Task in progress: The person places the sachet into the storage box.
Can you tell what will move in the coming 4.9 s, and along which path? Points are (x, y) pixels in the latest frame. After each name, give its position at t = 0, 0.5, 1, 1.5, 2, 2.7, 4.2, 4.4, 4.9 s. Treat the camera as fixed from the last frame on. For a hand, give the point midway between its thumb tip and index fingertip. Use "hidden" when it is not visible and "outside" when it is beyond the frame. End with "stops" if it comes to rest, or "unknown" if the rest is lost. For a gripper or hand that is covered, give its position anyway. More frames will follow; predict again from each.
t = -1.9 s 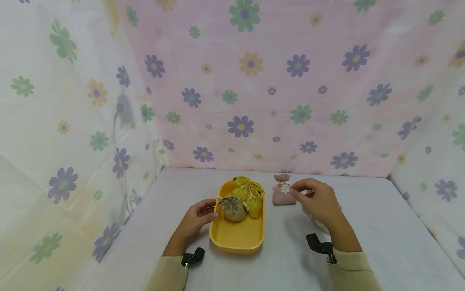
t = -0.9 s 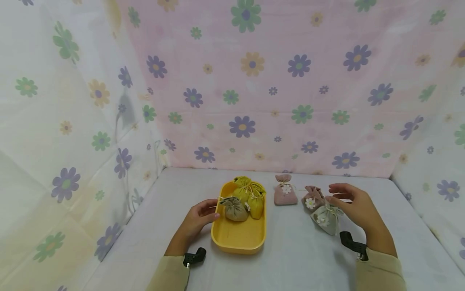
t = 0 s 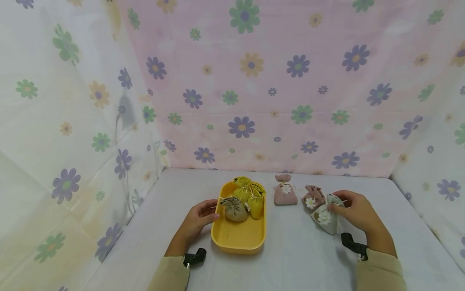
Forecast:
pale green sachet with white flower: (327, 216) (327, 215) (327, 213) (329, 212) (330, 210) (329, 207) (301, 200) (297, 197) (291, 198)
right hand: (323, 201) (325, 197) (324, 197) (324, 195) (325, 194) (324, 190) (294, 185) (290, 183) (285, 182)

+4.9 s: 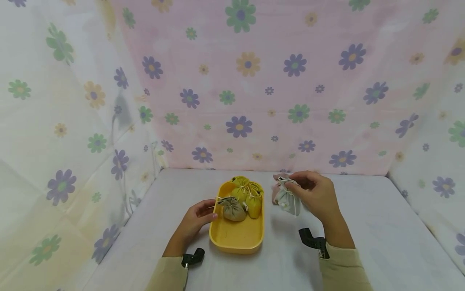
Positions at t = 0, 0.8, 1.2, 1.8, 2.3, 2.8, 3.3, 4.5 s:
pale green sachet with white flower: (288, 197) (271, 202) (260, 205) (253, 208) (252, 211) (251, 214) (251, 218) (252, 220)
right hand: (283, 181) (266, 184) (258, 190) (250, 194) (249, 197) (248, 199) (248, 203) (251, 203)

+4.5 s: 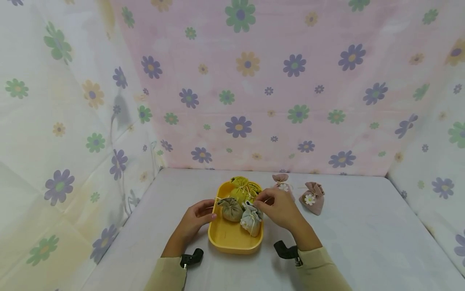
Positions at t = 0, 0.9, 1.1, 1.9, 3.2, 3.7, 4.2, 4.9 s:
dusty pink ruffled sachet with white flower: (312, 198) (312, 198) (312, 198) (312, 198) (310, 199) (309, 199) (305, 196) (301, 192)
right hand: (250, 203) (278, 187) (285, 185) (307, 180) (311, 187) (308, 186) (304, 183) (299, 177)

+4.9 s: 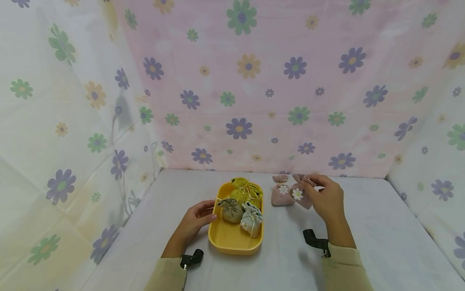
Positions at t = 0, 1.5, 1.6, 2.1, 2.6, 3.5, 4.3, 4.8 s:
dusty pink ruffled sachet with white flower: (302, 192) (277, 196) (275, 196) (265, 201) (252, 209) (227, 226) (223, 234) (223, 233)
right hand: (299, 178) (274, 181) (271, 182) (259, 189) (246, 196) (222, 216) (217, 225) (223, 224)

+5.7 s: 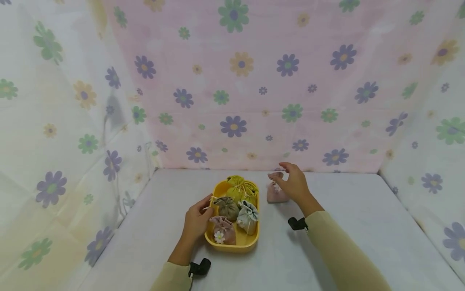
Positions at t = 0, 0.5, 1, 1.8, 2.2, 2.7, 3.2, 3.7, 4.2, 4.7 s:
light pink sachet with white flower: (276, 191) (276, 191) (276, 188) (273, 193) (266, 195) (260, 191) hidden (241, 205) (239, 210) (237, 213)
right hand: (271, 170) (272, 173) (274, 174) (273, 180) (271, 183) (272, 180) (270, 180) (261, 188) (248, 198) (237, 205)

